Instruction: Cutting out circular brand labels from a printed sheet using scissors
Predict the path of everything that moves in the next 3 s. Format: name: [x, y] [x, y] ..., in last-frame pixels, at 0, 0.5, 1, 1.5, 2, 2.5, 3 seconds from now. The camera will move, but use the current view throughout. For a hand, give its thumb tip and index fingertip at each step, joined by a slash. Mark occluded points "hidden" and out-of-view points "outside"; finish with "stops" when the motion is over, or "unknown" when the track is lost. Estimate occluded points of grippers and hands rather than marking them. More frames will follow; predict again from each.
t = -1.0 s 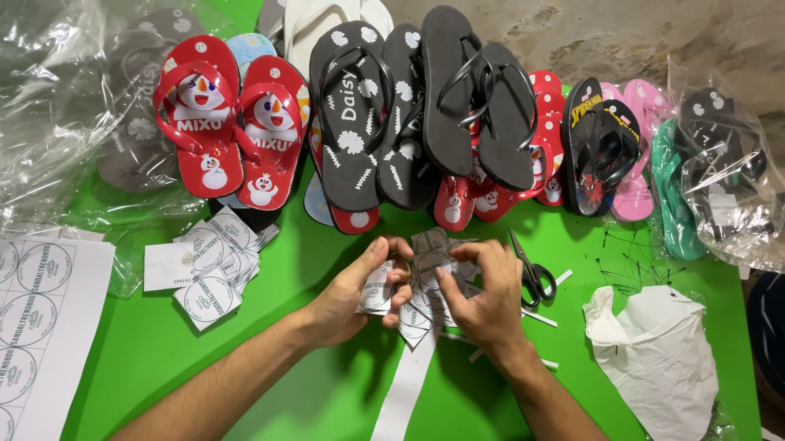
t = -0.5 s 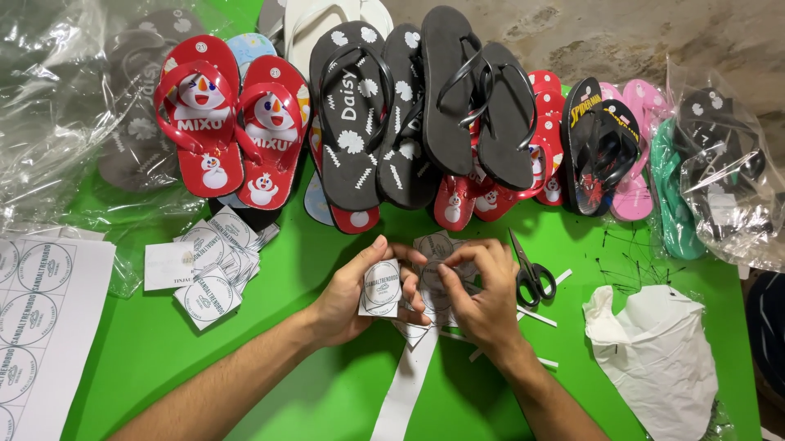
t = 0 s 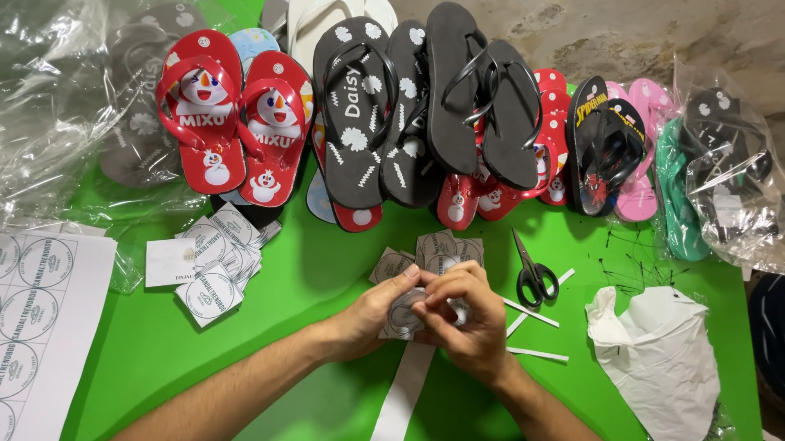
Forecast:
stack of cut paper labels: [400, 316] [406, 309] [392, 295] [377, 272] [389, 276] [397, 285] [402, 301]
paper label with round logo: hidden hidden hidden [453, 274] [455, 281] [408, 287] hidden
left hand: [418, 268]/[447, 293] [407, 257]/[448, 279] [414, 261]/[427, 266] [384, 235]/[402, 248] [385, 240]/[408, 257] [390, 249]/[434, 243] [399, 253]/[442, 268]
right hand: [416, 305]/[430, 302] [389, 339]/[405, 309] [455, 283]/[451, 279] [444, 280]/[452, 267] [471, 281]/[491, 282] [403, 307]/[404, 284] [398, 312]/[405, 306]

